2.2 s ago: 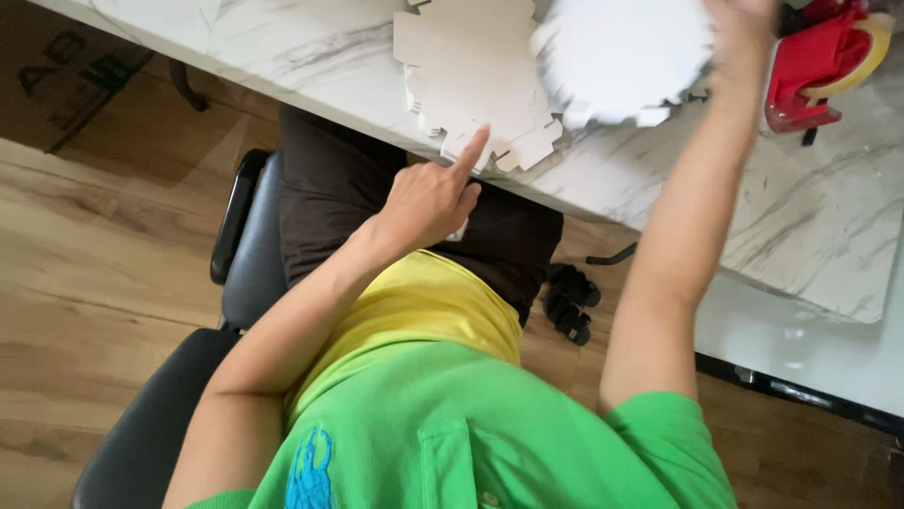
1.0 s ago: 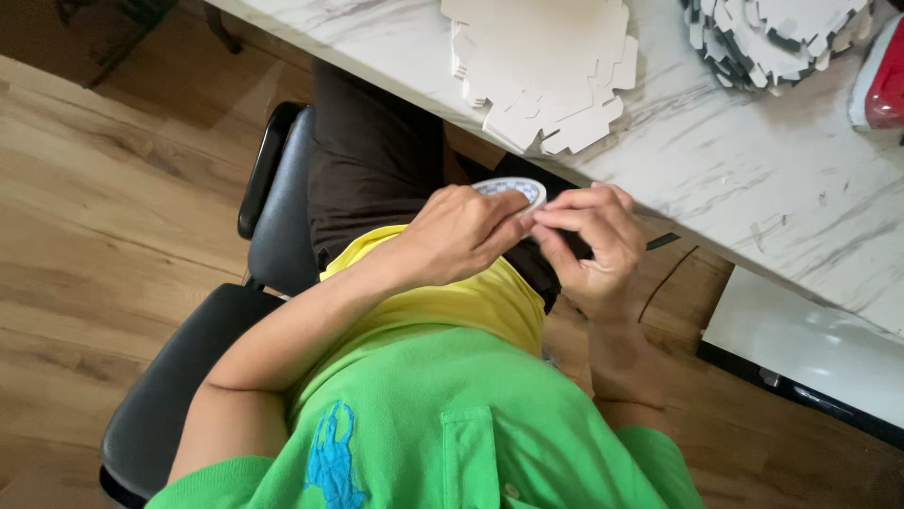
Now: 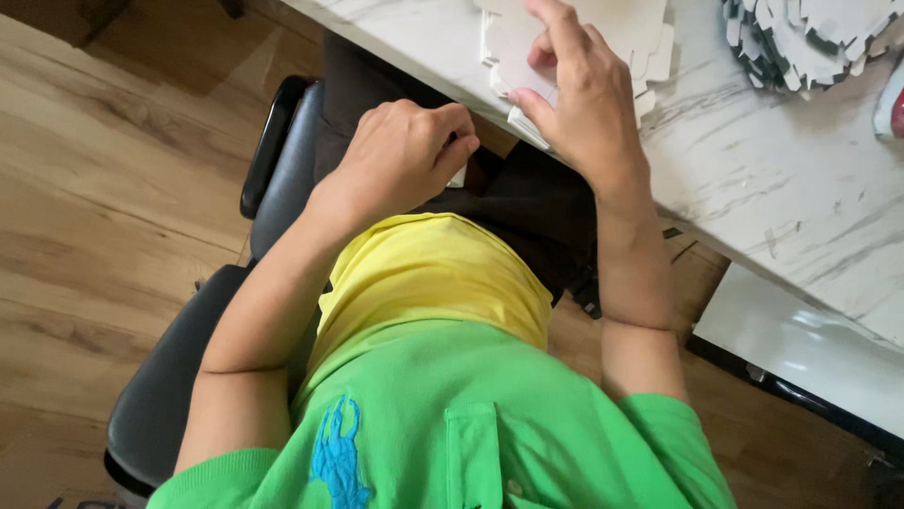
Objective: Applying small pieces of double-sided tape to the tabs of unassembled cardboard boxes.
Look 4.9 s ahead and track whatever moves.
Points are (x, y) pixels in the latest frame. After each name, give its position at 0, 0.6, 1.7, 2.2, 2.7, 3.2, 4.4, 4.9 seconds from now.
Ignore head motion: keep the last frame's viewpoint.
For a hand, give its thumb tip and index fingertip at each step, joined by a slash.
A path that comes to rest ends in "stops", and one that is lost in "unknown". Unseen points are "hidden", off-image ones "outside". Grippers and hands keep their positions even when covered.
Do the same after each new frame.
white double-sided tape roll: (456, 173) (396, 145) (475, 150) (477, 154) (474, 168) (534, 212) (492, 215) (473, 163)
white tabbed cardboard box blank: (572, 40) (559, 48) (559, 57) (559, 69) (570, 48) (570, 48) (590, 48) hidden
left hand: (471, 144)/(462, 143) (502, 134)/(519, 76) (477, 108)/(508, 59) (475, 110)/(510, 59) (470, 147)/(510, 71) (530, 224)/(541, 222) (519, 163)/(503, 166) (506, 107)/(498, 93)
right hand: (511, 101)/(529, 11) (528, 67)/(531, 21) (540, 60)/(534, 61) unknown

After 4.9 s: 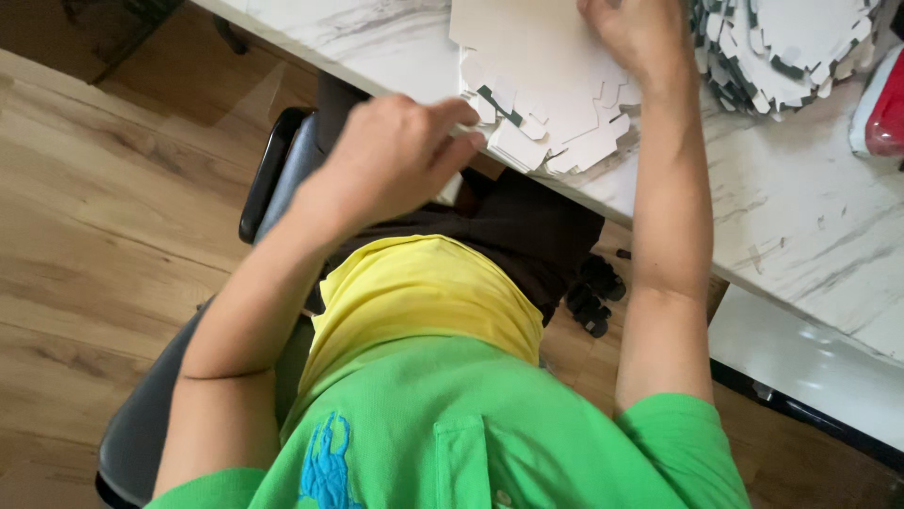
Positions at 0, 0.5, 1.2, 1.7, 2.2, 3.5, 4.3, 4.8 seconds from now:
white double-sided tape roll: (446, 187) (356, 153) (386, 131) (400, 143) (400, 178) hidden (498, 230) (513, 257)
white tabbed cardboard box blank: hidden hidden (547, 72) (547, 77) (551, 92) (545, 84) (566, 88) (566, 88)
left hand: (474, 135)/(469, 121) (458, 153)/(462, 137) (488, 131)/(499, 89) (486, 150)/(504, 107) (480, 168)/(510, 120) (479, 163)/(508, 118) (488, 235)/(526, 167) (516, 258)/(503, 270)

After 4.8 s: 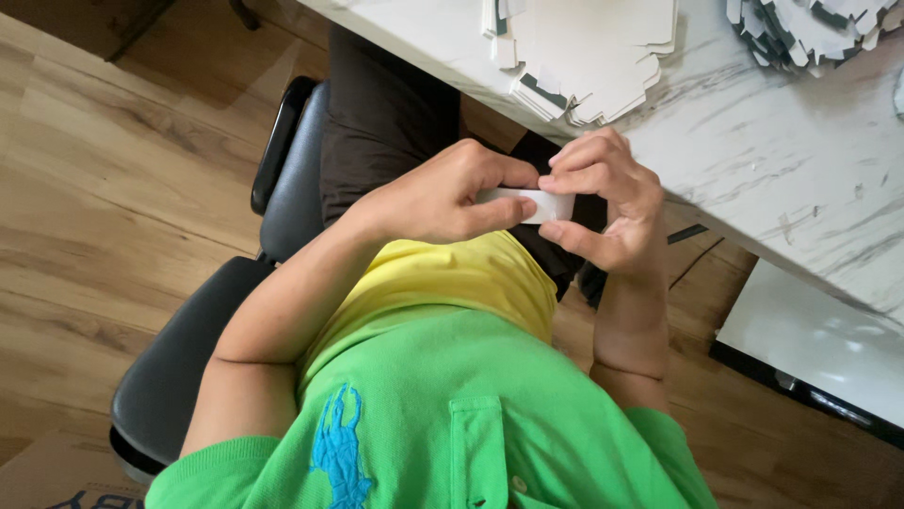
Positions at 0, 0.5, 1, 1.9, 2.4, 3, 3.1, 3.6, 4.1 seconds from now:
white double-sided tape roll: (528, 206) (538, 193) (537, 152) (510, 138) (488, 164) (483, 160) (476, 158) (476, 155) (400, 117)
white tabbed cardboard box blank: (588, 40) (588, 40) (588, 40) (588, 40) (591, 32) (577, 2) (582, 0) (563, 14) (566, 29)
left hand: (532, 205)/(517, 221) (541, 200)/(538, 208) (557, 200)/(570, 181) (506, 150)/(502, 159) (495, 125)/(504, 74) (483, 118)/(490, 81) (477, 116)/(481, 89) (480, 115)/(488, 87) (487, 109)/(511, 43)
right hand: (534, 229)/(541, 187) (558, 222)/(574, 174) (569, 201)/(585, 199) (603, 240)/(620, 226) (585, 126)/(679, 48) (504, 43)/outside (485, 57)/outside (523, 59)/outside (541, 58)/outside

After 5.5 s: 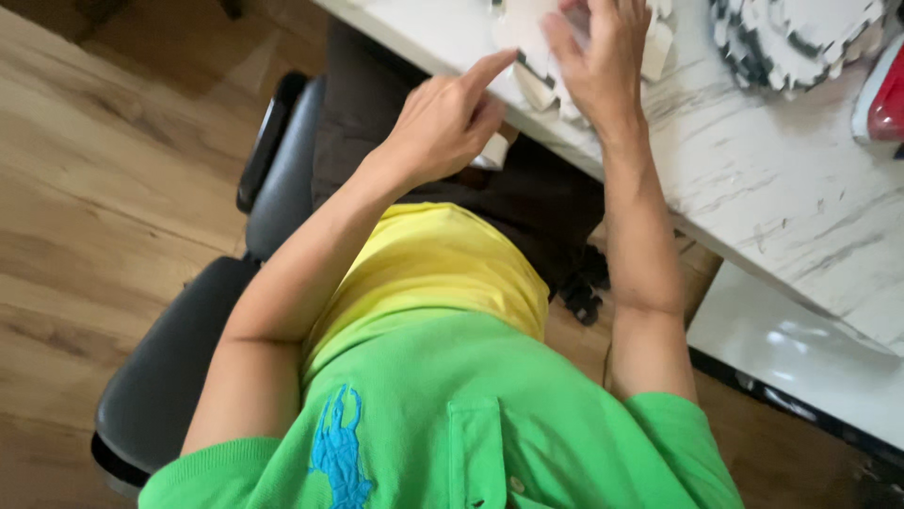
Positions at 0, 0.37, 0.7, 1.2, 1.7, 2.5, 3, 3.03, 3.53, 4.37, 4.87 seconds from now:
white double-sided tape roll: (489, 151) (528, 172) (543, 155) (521, 140) hidden hidden hidden hidden (422, 134) hidden hidden
white tabbed cardboard box blank: (568, 31) (568, 31) (568, 31) (568, 31) (584, 21) (591, 24) (592, 36) (592, 40) (586, 47) stops
left hand: (488, 108)/(515, 54) (516, 179)/(555, 84) (553, 189)/(540, 196) (522, 153)/(510, 167) (510, 116)/(519, 62) (497, 127)/(506, 73) (516, 147)/(534, 94) (518, 148)/(538, 95) (507, 124)/(543, 74) (503, 115)/(536, 71) (502, 112)/(538, 68)

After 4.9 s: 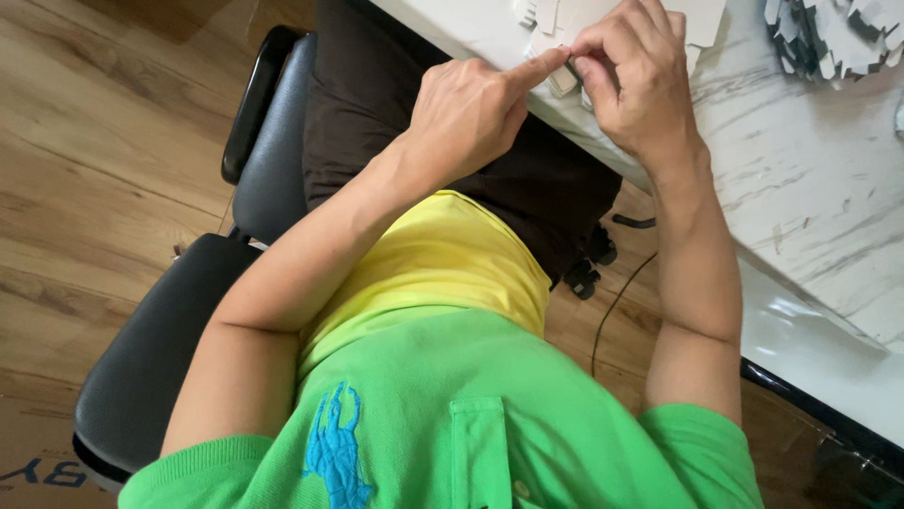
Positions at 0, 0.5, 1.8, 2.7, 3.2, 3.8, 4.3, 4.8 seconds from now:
white double-sided tape roll: hidden (514, 143) (529, 144) (491, 173) (467, 151) (441, 128) (434, 125) (433, 123)
white tabbed cardboard box blank: (614, 20) (616, 24) (654, 7) outside (616, 1) (608, 19) (603, 13) (608, 22)
left hand: (515, 94)/(560, 45) (521, 93)/(568, 43) (520, 137)/(509, 156) (516, 136)/(518, 117) (521, 145)/(544, 85) (509, 138)/(573, 70) (513, 128)/(572, 67) (522, 121)/(576, 66)
right hand: (581, 58)/(583, 55) (592, 16)/outside (611, 278)/(601, 277) (590, 92)/(607, 21) (594, 99)/(602, 44) (600, 72)/(638, 5) (610, 53)/(605, 59) (592, 53)/(583, 67)

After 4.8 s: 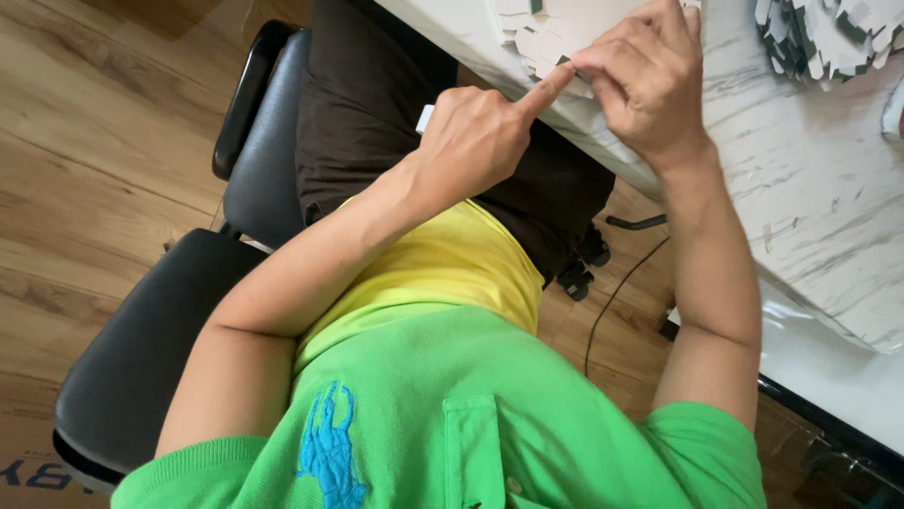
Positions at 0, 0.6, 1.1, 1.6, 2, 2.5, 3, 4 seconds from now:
white double-sided tape roll: (427, 120) (424, 116) (393, 115) (388, 97) (391, 91) (479, 136) (556, 233) (476, 179)
white tabbed cardboard box blank: (600, 20) (579, 26) outside (574, 5) (587, 6) outside stops
left hand: (516, 119)/(569, 64) (514, 117)/(559, 68) (507, 114)/(526, 50) (500, 102)/(515, 34) (484, 85)/(529, 8) (487, 90)/(527, 21) (558, 228)/(555, 237) (512, 121)/(495, 139)
right hand: (584, 51)/(575, 64) (582, 50)/(601, 0) (542, 40)/(538, 40) (538, 45)/(558, 15) (541, 0)/(570, 20) (603, 8)/(601, 14) (570, 253)/(585, 205) (643, 144)/(678, 113)

